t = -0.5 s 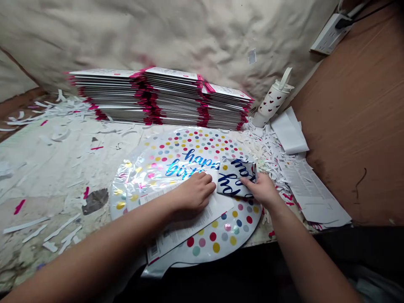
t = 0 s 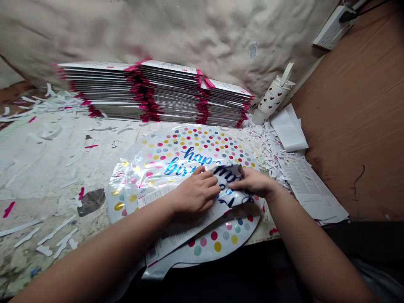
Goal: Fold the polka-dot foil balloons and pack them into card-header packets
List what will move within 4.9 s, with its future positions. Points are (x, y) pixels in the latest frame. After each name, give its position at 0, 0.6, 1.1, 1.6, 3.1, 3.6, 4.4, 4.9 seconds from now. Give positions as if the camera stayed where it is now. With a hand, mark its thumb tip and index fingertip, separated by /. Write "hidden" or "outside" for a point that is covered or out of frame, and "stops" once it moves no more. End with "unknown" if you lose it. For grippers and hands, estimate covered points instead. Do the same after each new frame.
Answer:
white and pink card packet: (186, 226) (190, 225) (216, 166) (220, 208) (210, 181) (186, 181) (191, 183) (191, 179)
left hand: (213, 198)/(211, 197) (210, 188)/(210, 189) (199, 174)/(190, 137) (198, 186)/(197, 191) (191, 211)/(194, 200) (179, 224)/(186, 218) (179, 225)/(186, 219) (176, 199)/(176, 196)
right hand: (231, 187)/(229, 183) (225, 180)/(221, 177) (236, 175)/(236, 162) (237, 152)/(230, 158) (214, 201)/(202, 181) (207, 223)/(199, 209) (207, 213)/(200, 212) (206, 206)/(195, 198)

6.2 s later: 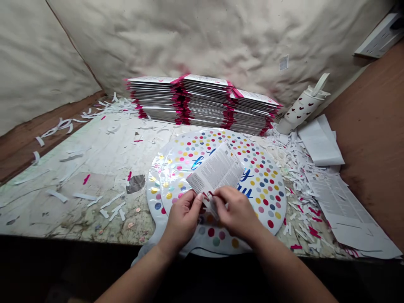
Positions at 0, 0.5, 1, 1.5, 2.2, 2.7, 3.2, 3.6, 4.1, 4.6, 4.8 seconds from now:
white and pink card packet: (215, 174) (239, 171) (209, 72) (205, 77) stops
polka-dot foil balloon: (222, 185) (222, 185) (222, 185) (220, 173) (222, 172) (220, 178) (217, 181) (217, 181) (223, 154) (217, 152) (216, 153)
left hand: (204, 196)/(203, 204) (217, 185)/(227, 165) (210, 71)/(214, 69) (231, 211)/(231, 205) unknown
right hand: (221, 198)/(218, 204) (267, 173)/(259, 168) (259, 170)/(250, 163) (253, 232)/(238, 221) (249, 217)/(235, 213) (279, 213)/(269, 192) (280, 211)/(267, 189) (279, 208)/(271, 186) (266, 152)/(268, 157) (216, 175)/(218, 156) (255, 179)/(260, 167)

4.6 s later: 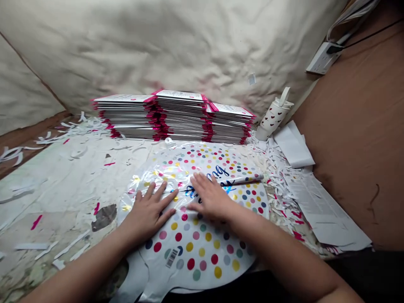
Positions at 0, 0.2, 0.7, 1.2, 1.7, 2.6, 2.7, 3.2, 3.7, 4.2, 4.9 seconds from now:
polka-dot foil balloon: (199, 168) (198, 169) (194, 171) (172, 172) (175, 166) (195, 221) (195, 217) (196, 207) (192, 200) (195, 198) (214, 242)
left hand: (173, 209)/(177, 191) (177, 206)/(179, 190) (216, 210)/(205, 184) unknown
right hand: (198, 195)/(200, 173) (238, 192)/(243, 179) (241, 165)/(253, 154) (169, 201)/(155, 183) (163, 180)/(166, 173) (218, 244)/(207, 245) (219, 242)/(210, 244) (230, 205)/(234, 219) (226, 189)/(229, 197) (225, 217)/(216, 209) (231, 250)/(216, 243)

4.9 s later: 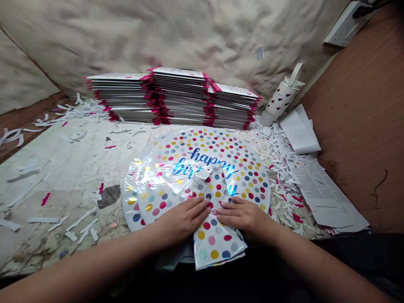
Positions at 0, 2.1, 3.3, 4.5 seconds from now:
polka-dot foil balloon: (213, 221) (207, 241) (234, 189) hidden
white and pink card packet: hidden (198, 194) (188, 225) (220, 193)
left hand: (196, 222)/(211, 213) (176, 245)/(192, 238) (214, 197)/(214, 196) (209, 182)/(193, 142)
right hand: (230, 227)/(216, 221) (219, 233)/(206, 203) (235, 199)/(232, 192) (238, 183)/(238, 163)

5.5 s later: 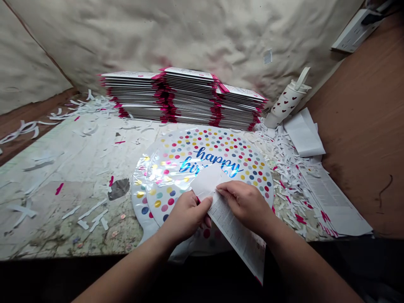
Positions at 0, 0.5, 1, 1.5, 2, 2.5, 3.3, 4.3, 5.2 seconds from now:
white and pink card packet: (230, 221) (227, 208) (206, 181) (201, 180) (199, 177) (201, 179) (238, 184) (186, 69) (186, 69)
left hand: (215, 199)/(215, 215) (210, 194)/(208, 211) (184, 193)/(196, 177) (194, 203)/(187, 201) (197, 207)/(195, 225) (188, 194)/(190, 198) (199, 191)/(213, 152) (211, 132)/(209, 133) (188, 210)/(202, 198)
right hand: (224, 192)/(217, 194) (269, 164)/(265, 165) (229, 192)/(214, 185) (219, 202)/(220, 201) (207, 203)/(198, 191) (210, 218)/(199, 208) (248, 191)/(240, 176) (239, 233)/(226, 218) (222, 216)/(215, 218)

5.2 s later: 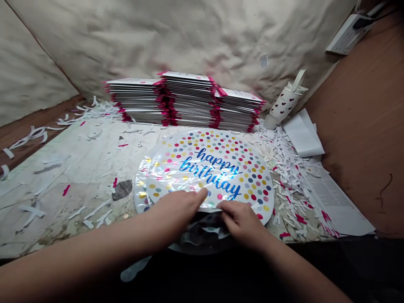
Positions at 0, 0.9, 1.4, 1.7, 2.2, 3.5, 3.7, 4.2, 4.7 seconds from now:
polka-dot foil balloon: (210, 177) (203, 181) (206, 179) (207, 154) (205, 156) (180, 150) (182, 149) (202, 134) (199, 193)
left hand: (188, 209)/(201, 198) (165, 212)/(185, 207) (154, 187)/(165, 184) (168, 156)/(167, 148) (185, 189)/(183, 170) unknown
right hand: (221, 215)/(214, 217) (266, 200)/(252, 186) (266, 191)/(256, 185) (251, 148)/(251, 154) (198, 188)/(197, 168) (177, 182)/(164, 163) (171, 181)/(167, 172) (215, 139)/(211, 133) (222, 217)/(205, 209)

